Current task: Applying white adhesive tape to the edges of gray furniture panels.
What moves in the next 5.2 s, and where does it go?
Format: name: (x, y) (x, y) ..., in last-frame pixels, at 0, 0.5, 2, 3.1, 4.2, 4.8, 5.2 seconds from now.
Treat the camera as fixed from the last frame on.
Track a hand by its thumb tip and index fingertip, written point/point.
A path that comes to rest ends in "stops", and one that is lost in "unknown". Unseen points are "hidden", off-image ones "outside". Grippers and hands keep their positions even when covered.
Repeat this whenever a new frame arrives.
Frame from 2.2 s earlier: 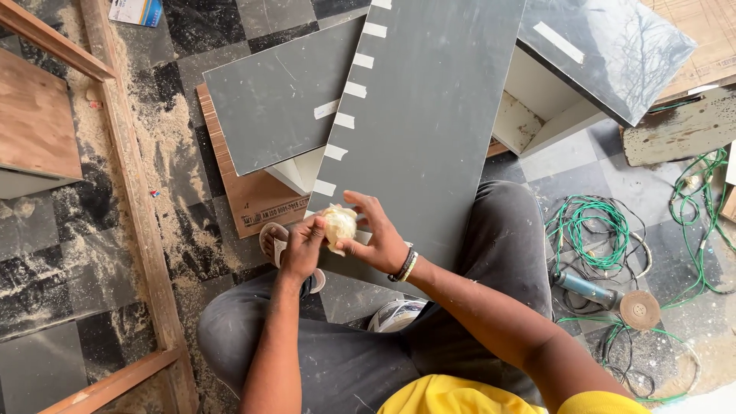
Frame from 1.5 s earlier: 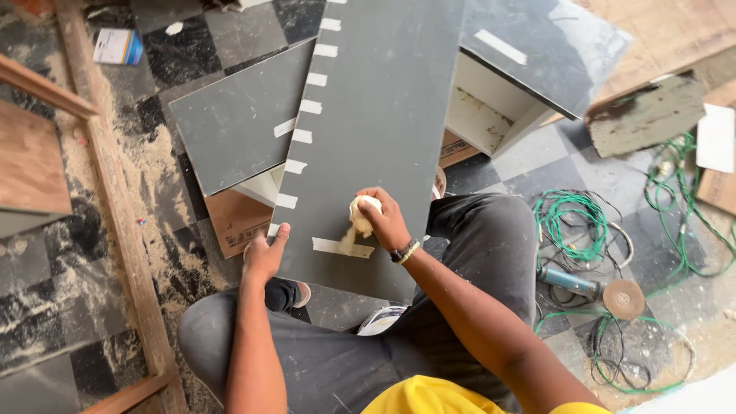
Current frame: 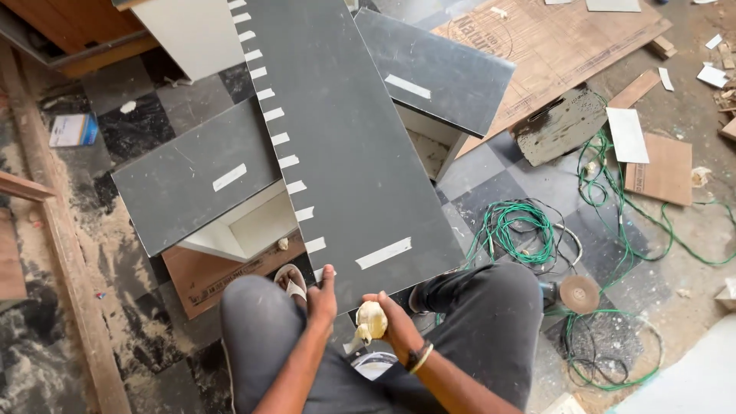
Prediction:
long gray panel with taped edges: (333, 127) (337, 128) (351, 142) (354, 149) (358, 148) (354, 149) (348, 144)
crumpled ball of masking tape: (370, 320) (393, 316) (406, 316) (410, 317) (414, 316) (413, 316) (409, 342)
left hand: (327, 268)/(319, 282) (351, 279)/(335, 271) (355, 274)/(350, 273) (351, 275)/(347, 274) (311, 243)/(300, 252) (327, 250)/(326, 250) (344, 272)/(347, 269)
right hand: (383, 294)/(364, 301) (404, 293)/(395, 296) (412, 294)/(407, 300) (415, 293)/(411, 298) (419, 292)/(413, 297) (418, 294)/(411, 297) (413, 319)/(398, 316)

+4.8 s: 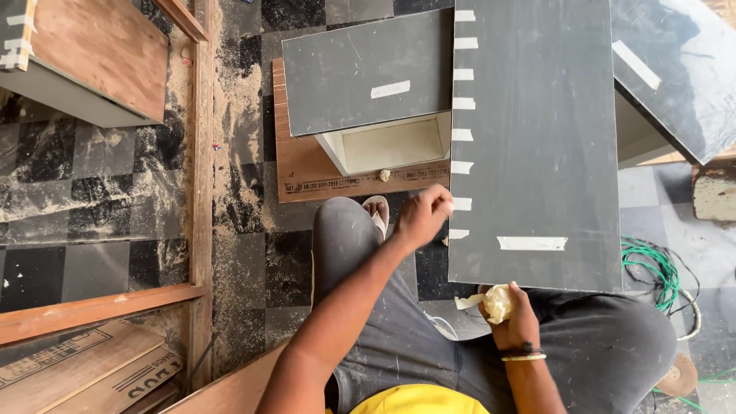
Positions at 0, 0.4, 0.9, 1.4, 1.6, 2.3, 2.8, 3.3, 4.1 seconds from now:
long gray panel with taped edges: (534, 109) (534, 100) (534, 100) (527, 93) (530, 92) (539, 105) (502, 82) (519, 63) (523, 89)
crumpled ball of masking tape: (497, 304) (491, 327) (481, 294) (483, 286) (485, 286) (467, 181) (590, 107) (575, 124) (485, 277)
left hand: (450, 202)/(447, 202) (463, 233)/(465, 231) (470, 270)/(472, 260) (455, 242)/(455, 218) (454, 239)/(450, 224) (463, 241)/(458, 219) (458, 237)/(463, 222) (457, 230)/(461, 221) (457, 235)/(455, 230)
right hand: (514, 286)/(503, 285) (507, 309)/(488, 297) (473, 286)/(479, 258) (477, 276)/(478, 258) (480, 274)/(479, 258) (469, 177)/(467, 144) (603, 77)/(609, 80) (588, 94)/(604, 77) (479, 258)/(473, 234)

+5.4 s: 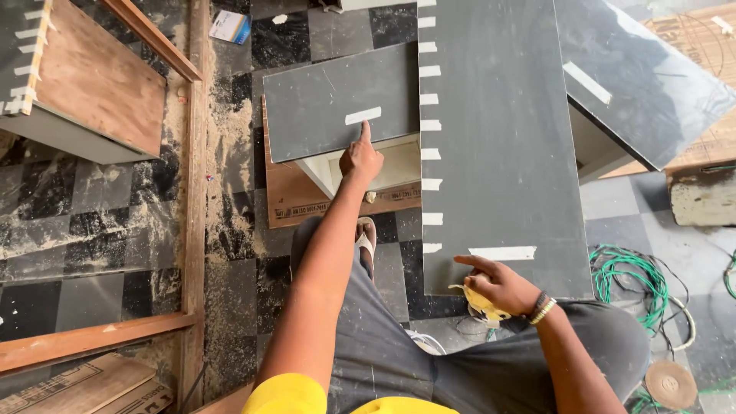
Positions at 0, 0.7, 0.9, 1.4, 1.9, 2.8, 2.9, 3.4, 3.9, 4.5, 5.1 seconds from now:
long gray panel with taped edges: (495, 115) (500, 116) (477, 101) (477, 105) (480, 105) (495, 127) (490, 120) stops
crumpled ball of masking tape: (483, 299) (490, 293) (478, 291) (478, 288) (485, 276) (488, 280) (471, 282) (460, 276) (478, 267) (478, 271) (472, 277)
short white tape strip: (431, 247) hidden hidden hidden hidden (422, 254) (422, 259) (445, 245) (404, 175) (368, 164) (451, 245)
left hand: (374, 154)/(363, 121) (438, 252)/(437, 244) (432, 249)/(429, 243) (431, 249)/(428, 242) (417, 231)/(414, 232) (429, 245)/(421, 244) (419, 244)/(412, 241) (435, 234)/(418, 228) (394, 171)/(390, 173) (370, 157)/(349, 111) (453, 245)/(447, 239)
right hand: (469, 282)/(457, 261) (476, 274)/(467, 254) (463, 271)/(454, 253) (463, 268)/(454, 251) (481, 253)/(467, 241) (477, 257)/(462, 248) (465, 262)/(448, 249) (454, 264)/(454, 217) (478, 247)/(468, 249) (479, 250)/(467, 246) (466, 264)/(459, 233)

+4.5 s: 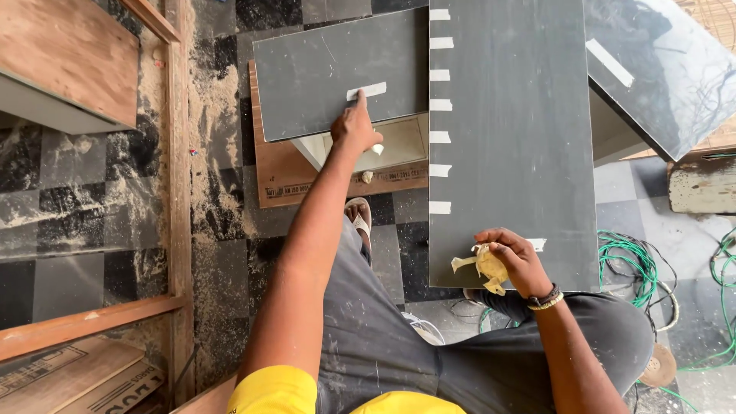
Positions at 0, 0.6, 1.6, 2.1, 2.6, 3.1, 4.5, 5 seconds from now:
long gray panel with taped edges: (509, 103) (509, 103) (520, 97) (523, 80) (531, 83) (524, 101) stops
crumpled ball of masking tape: (490, 266) (487, 274) stops
short white tape strip: (377, 148) (469, 240) hidden hidden hidden hidden hidden hidden
short white tape strip: (439, 207) (439, 207) (439, 207) (440, 208) (440, 208) (440, 209) (392, 237) (409, 187)
left hand: (376, 140)/(356, 88) (467, 240)/(461, 233) (453, 214)/(456, 193) (440, 210)/(447, 200) (447, 211)/(445, 204) (421, 188)/(418, 190) (406, 203)/(406, 204) (403, 181)/(393, 186)
right hand: (492, 245)/(479, 239) (481, 261)/(474, 228) (480, 260)/(466, 258) (474, 259)/(461, 254) (470, 257)/(458, 252) (471, 258)/(459, 251) (469, 259)/(459, 249) (475, 257)/(463, 248)

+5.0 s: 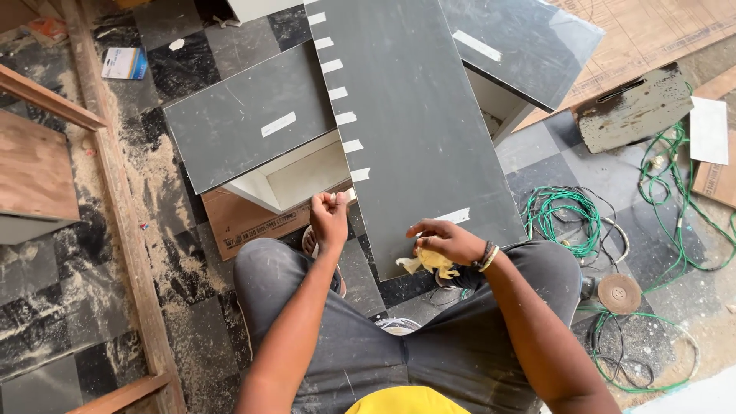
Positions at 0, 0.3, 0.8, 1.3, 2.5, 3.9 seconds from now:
long gray panel with taped edges: (403, 92) (403, 92) (403, 92) (403, 92) (403, 92) (378, 114)
crumpled ball of masking tape: (434, 258) (427, 251) (427, 239) (412, 257) (415, 228) (480, 281)
short white tape strip: (344, 197) (399, 233) hidden hidden hidden hidden
left hand: (341, 193)/(334, 200) (405, 231)/(399, 221) (400, 220)/(412, 221) (399, 225)/(413, 204) (375, 205)/(426, 207) (379, 194)/(380, 189)
right hand: (419, 242)/(408, 237) (420, 237)/(407, 218) (425, 220)/(421, 223) (409, 233)/(404, 230) (404, 233)/(408, 208) (483, 254)/(481, 263)

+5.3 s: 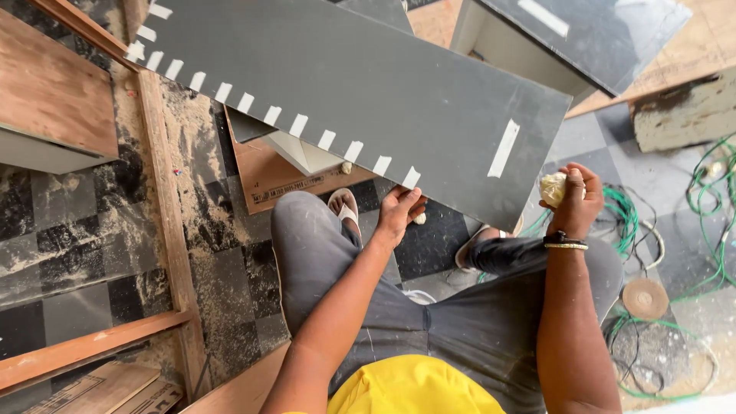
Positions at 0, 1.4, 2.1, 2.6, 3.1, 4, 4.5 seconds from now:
long gray panel with taped edges: (345, 86) (334, 81) (323, 77) (312, 85) (330, 65) (350, 71) (354, 69)
crumpled ball of masking tape: (555, 189) (537, 186) (543, 148) (517, 147) (456, 170) (450, 184) (451, 185)
short white tape strip: (411, 177) (411, 177) (411, 177) (411, 177) (411, 177) (448, 188) hidden
left hand: (417, 190)/(417, 188) (410, 189)/(412, 169) (417, 173)/(418, 150) (417, 177)/(416, 157) (424, 140)/(424, 131) (432, 198)/(432, 187) (433, 217)/(435, 174)
right hand: (576, 170)/(572, 165) (559, 166)/(551, 160) (568, 127)/(550, 129) (537, 128)/(532, 127) (444, 163)/(445, 155) (450, 155)/(442, 165) (450, 162)/(449, 166)

